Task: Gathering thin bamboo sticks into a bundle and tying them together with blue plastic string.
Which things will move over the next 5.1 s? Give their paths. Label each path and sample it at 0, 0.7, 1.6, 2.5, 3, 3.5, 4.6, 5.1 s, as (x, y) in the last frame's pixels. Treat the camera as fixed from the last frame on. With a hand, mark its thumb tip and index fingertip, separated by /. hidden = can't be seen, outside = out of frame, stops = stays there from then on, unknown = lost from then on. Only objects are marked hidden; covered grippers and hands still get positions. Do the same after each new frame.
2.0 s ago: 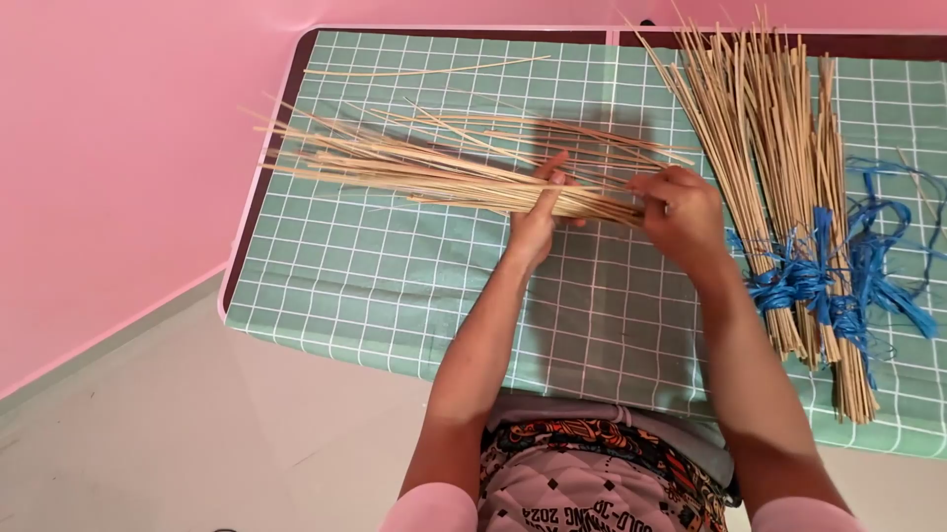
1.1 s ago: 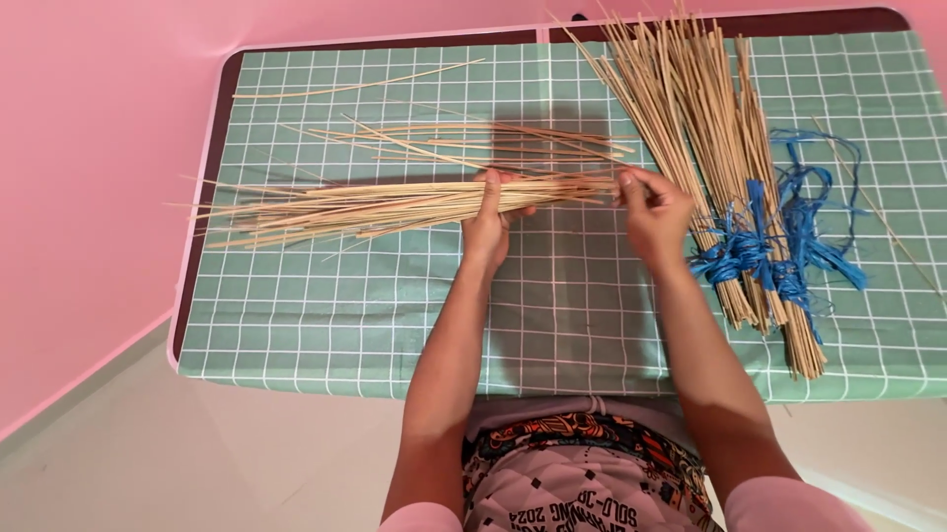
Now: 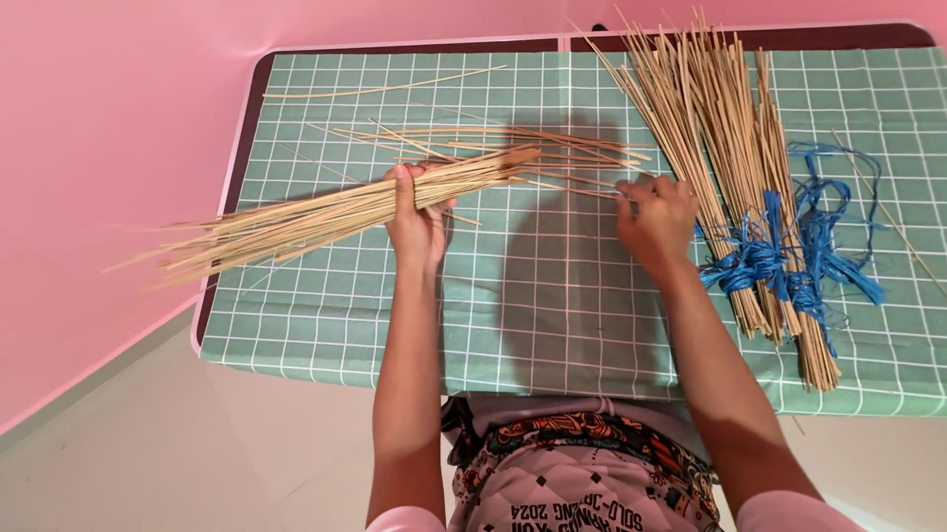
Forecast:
bundle of thin bamboo sticks: (343, 213) (436, 195) (429, 205) (436, 201) (437, 198) (438, 202) (432, 201) (431, 204)
few long loose bamboo sticks: (496, 137) (496, 137) (496, 137) (496, 137) (496, 137) (496, 137) (529, 110) (478, 177)
left hand: (394, 167)/(413, 171) (530, 183)/(539, 171) (511, 180)/(524, 180) (512, 184)/(519, 185) (516, 187)/(525, 187) (527, 188)/(529, 174) (523, 185)/(525, 175) (519, 186)/(516, 169)
right hand: (618, 201)/(620, 191) (644, 181)/(639, 182) (649, 189)/(640, 177) (668, 156)/(643, 135) (601, 186)/(603, 179) (614, 203)/(598, 198) (660, 169)/(656, 165) (619, 203)/(614, 197)

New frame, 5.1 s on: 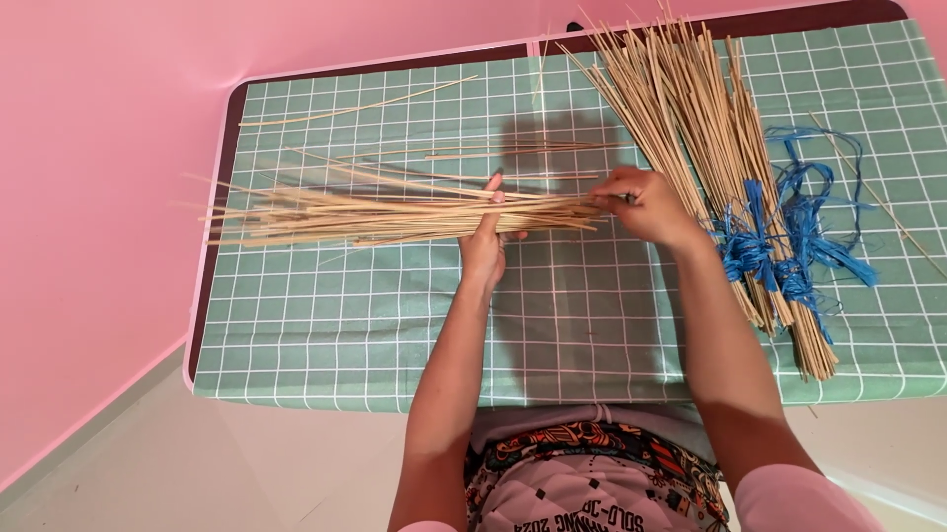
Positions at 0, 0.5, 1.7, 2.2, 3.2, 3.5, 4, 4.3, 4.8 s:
bundle of thin bamboo sticks: (411, 219) (410, 212) (403, 220) (402, 221) (402, 223) (399, 222) (395, 218) (391, 202) (385, 205)
few short loose bamboo sticks: (518, 149) (518, 149) (518, 149) (508, 174) (489, 169) (490, 185) hidden hidden hidden
left hand: (497, 195)/(494, 178) (514, 203)/(505, 187) (483, 195)/(484, 194) (482, 195)/(483, 194) (486, 193)/(479, 176) (488, 193)/(482, 175) (488, 197)/(490, 191) (477, 182)/(482, 188) (447, 175)/(456, 181)
right hand: (597, 204)/(591, 198) (594, 201)/(586, 198) (566, 178)/(569, 132) (559, 173)/(563, 169) (568, 172)/(548, 167) (580, 185)/(552, 181) (569, 198)/(554, 204) (559, 201)/(545, 196) (649, 180)/(666, 150)

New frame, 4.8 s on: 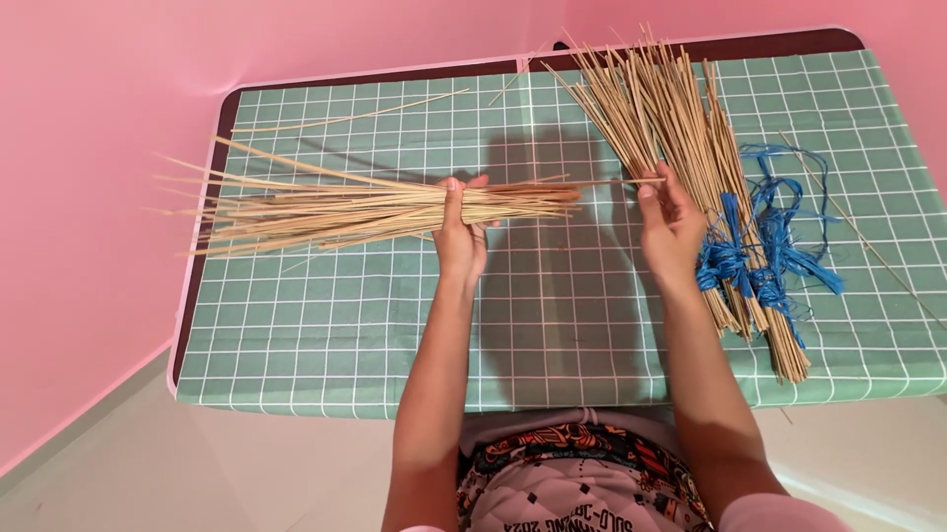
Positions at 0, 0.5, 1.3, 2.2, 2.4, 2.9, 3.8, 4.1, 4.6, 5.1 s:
bundle of thin bamboo sticks: (385, 210) (401, 197) (445, 234) (471, 231) (470, 232) (467, 222) (460, 202) (452, 214) (442, 206) (459, 222)
left hand: (447, 182)/(455, 188) (453, 179)/(466, 181) (502, 189)/(537, 214) (546, 191)/(570, 218) (556, 197)/(572, 219) (547, 181)/(567, 187) (511, 232)/(506, 179) (451, 179)/(468, 224) (439, 167)/(450, 214) (461, 185)/(469, 228)
right hand: (644, 192)/(659, 164) (626, 201)/(601, 177) (630, 174)/(628, 158) (703, 185)/(650, 193) (699, 181)/(654, 195) (694, 175)/(650, 158) (677, 182)/(682, 210) (655, 185)/(660, 215) (701, 199)/(640, 170) (693, 176)/(652, 191)

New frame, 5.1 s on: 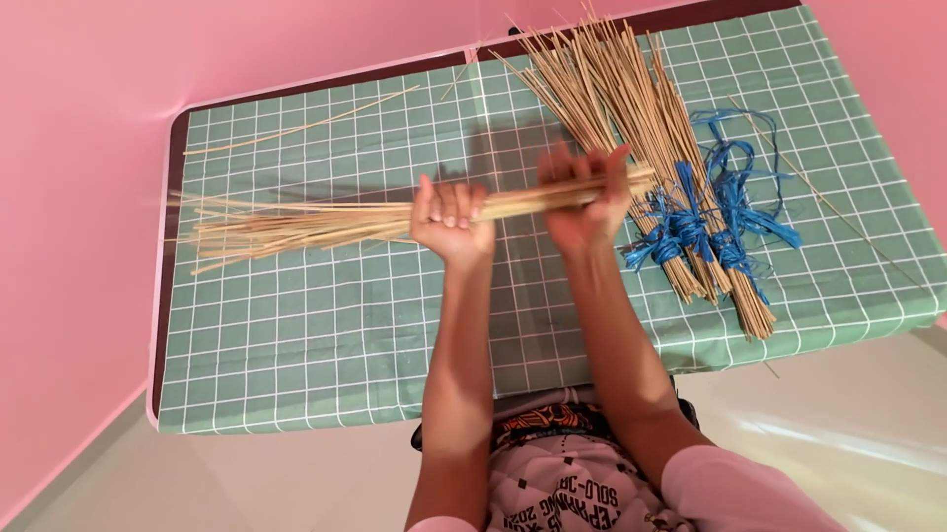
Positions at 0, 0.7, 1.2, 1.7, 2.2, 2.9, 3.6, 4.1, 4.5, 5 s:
bundle of thin bamboo sticks: (417, 217) (455, 220) (453, 220) (469, 208) (452, 207) (399, 220) (385, 225) (358, 245) (382, 233) (367, 257)
blue plastic string: (735, 199) (735, 199) (735, 199) (735, 199) (735, 199) (729, 168) (723, 85) (532, 137) (503, 182) (527, 159)
left hand: (416, 180)/(429, 222) (548, 192)/(559, 181) (527, 190)/(532, 175) (526, 193)/(539, 182) (524, 185)/(529, 178) (464, 197)/(476, 188) (460, 203)/(472, 195) (457, 214)/(473, 204) (490, 230)/(499, 225) (490, 274)/(496, 271)
right hand: (638, 149)/(602, 167) (632, 155)/(631, 196) (616, 159)/(618, 199) (617, 161)/(613, 204) (618, 147)/(619, 185) (746, 127)/(741, 115) outside (549, 84)/(545, 80) (526, 97)/(505, 87) (586, 0)/outside

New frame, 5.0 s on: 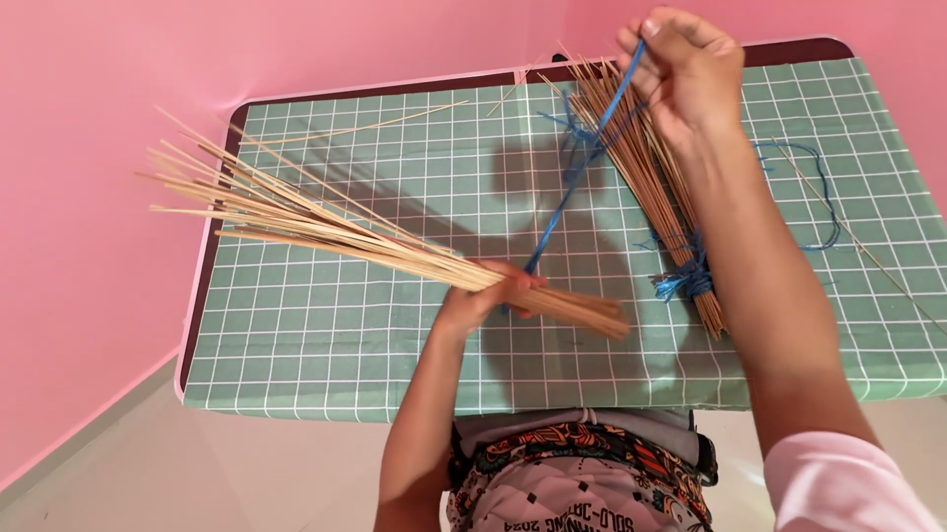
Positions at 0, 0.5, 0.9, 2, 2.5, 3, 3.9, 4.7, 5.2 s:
bundle of thin bamboo sticks: (407, 254) (334, 259) (363, 229) (395, 238) (381, 241) (366, 239) (368, 229) (401, 244) (410, 244)
blue plastic string: (577, 174) (566, 187) (586, 168) (559, 203) (531, 215) (526, 212) (531, 217) (531, 238) (559, 255)
left hand: (525, 285)/(530, 282) (420, 230)/(430, 225) (488, 240)/(495, 234) (505, 215)/(508, 211) (493, 212)/(499, 209) (492, 206)/(494, 197) (495, 213)/(498, 207) (472, 225)/(487, 220) (515, 244)/(527, 241)
right hand: (656, 23)/(655, 19) (639, 160)/(651, 155) (545, 215)/(531, 210) (577, 224)/(572, 220) (544, 225)/(546, 232) (532, 205)/(537, 205) (540, 222)/(542, 208) (578, 193)/(562, 192) (575, 202)/(567, 199)

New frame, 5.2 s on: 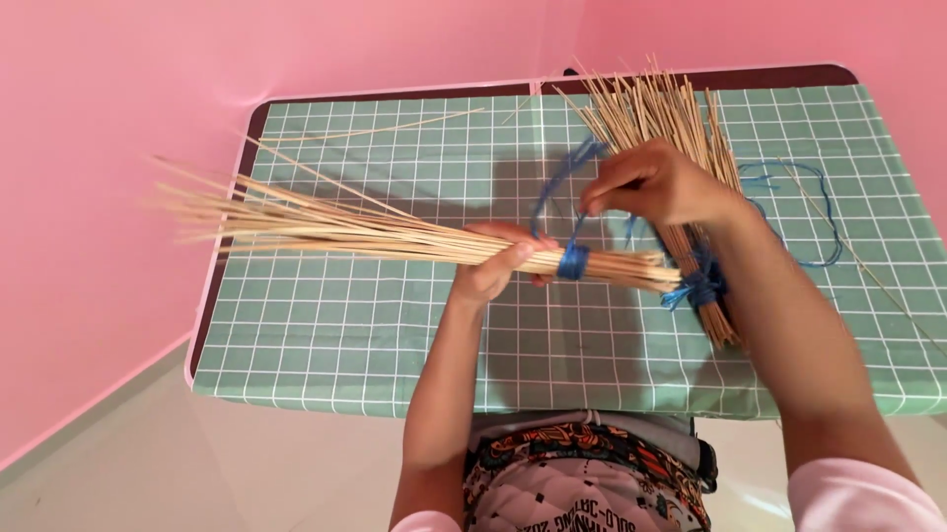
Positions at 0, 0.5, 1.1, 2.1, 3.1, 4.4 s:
bundle of thin bamboo sticks: (426, 242) (380, 256) (401, 255) (401, 214) (391, 205) (399, 233)
blue plastic string: (573, 259) (565, 227) (569, 226) (558, 241) (555, 243) (567, 245)
left hand: (530, 246)/(541, 244) (539, 223)/(542, 216) (538, 222)/(529, 218) (541, 234)/(533, 223) (535, 231)/(525, 224) (545, 244)/(543, 226)
right hand: (589, 208)/(582, 205) (587, 203)/(592, 213) (575, 206)/(620, 185) (549, 235)/(558, 202) (537, 239)/(544, 221) (549, 232)/(555, 214)

